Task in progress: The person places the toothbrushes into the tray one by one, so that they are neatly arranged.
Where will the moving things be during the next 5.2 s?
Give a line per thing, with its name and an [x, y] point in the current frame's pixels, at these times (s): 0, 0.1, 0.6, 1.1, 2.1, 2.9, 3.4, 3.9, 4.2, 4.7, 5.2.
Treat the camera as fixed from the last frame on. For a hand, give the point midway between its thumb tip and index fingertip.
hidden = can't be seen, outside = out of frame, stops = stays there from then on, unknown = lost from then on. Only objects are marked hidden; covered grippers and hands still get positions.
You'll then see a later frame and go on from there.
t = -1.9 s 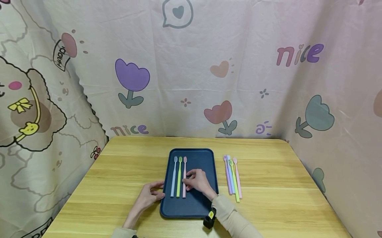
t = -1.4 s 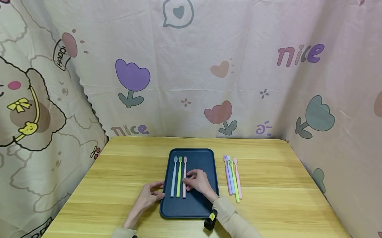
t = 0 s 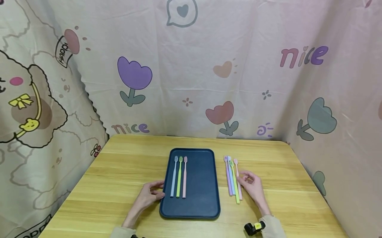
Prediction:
pink toothbrush: [239, 179] [239, 179] [239, 179] [238, 179] [239, 179] [240, 180] [240, 179] [241, 177] [240, 176] [237, 171] [226, 172]
right hand: [235, 177] [235, 179] [235, 180] [235, 180] [236, 181] [237, 181] [238, 181] [238, 180] [238, 179] [234, 175] [222, 175]

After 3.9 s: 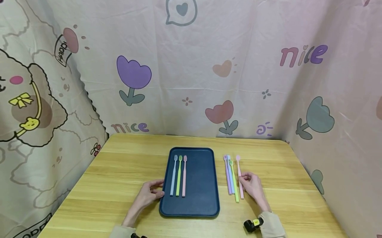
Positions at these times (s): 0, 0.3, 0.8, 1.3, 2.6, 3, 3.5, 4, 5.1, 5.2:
pink toothbrush: [240, 177] [240, 175] [236, 171] [225, 171] [200, 172] [195, 173] [194, 174] [192, 175] stops
right hand: [238, 179] [237, 178] [233, 174] [222, 174] [195, 174] [191, 175] [189, 176] [187, 177] stops

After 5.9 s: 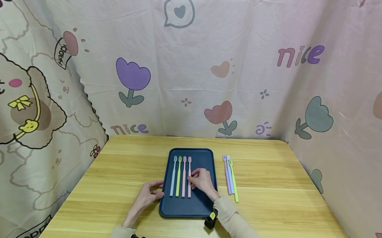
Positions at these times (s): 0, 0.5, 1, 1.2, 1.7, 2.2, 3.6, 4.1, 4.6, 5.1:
right hand: [185, 179] [185, 180] [185, 180] [185, 180] [184, 180] [184, 180] [228, 178] stops

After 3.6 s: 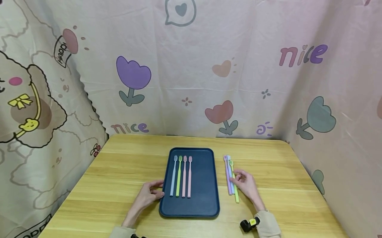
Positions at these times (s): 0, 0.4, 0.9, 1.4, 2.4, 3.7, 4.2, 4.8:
lime green toothbrush: [234, 180] [235, 181] [236, 181] [235, 180] [236, 180] [237, 176] [231, 174] [215, 176]
right hand: [229, 178] [231, 178] [232, 177] [231, 179] [234, 179] [234, 174] [228, 173] [211, 175]

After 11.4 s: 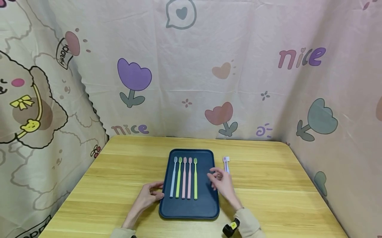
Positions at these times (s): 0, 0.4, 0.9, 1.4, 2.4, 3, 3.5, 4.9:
right hand: [206, 175] [224, 173] [225, 175] [224, 176] [227, 177] stops

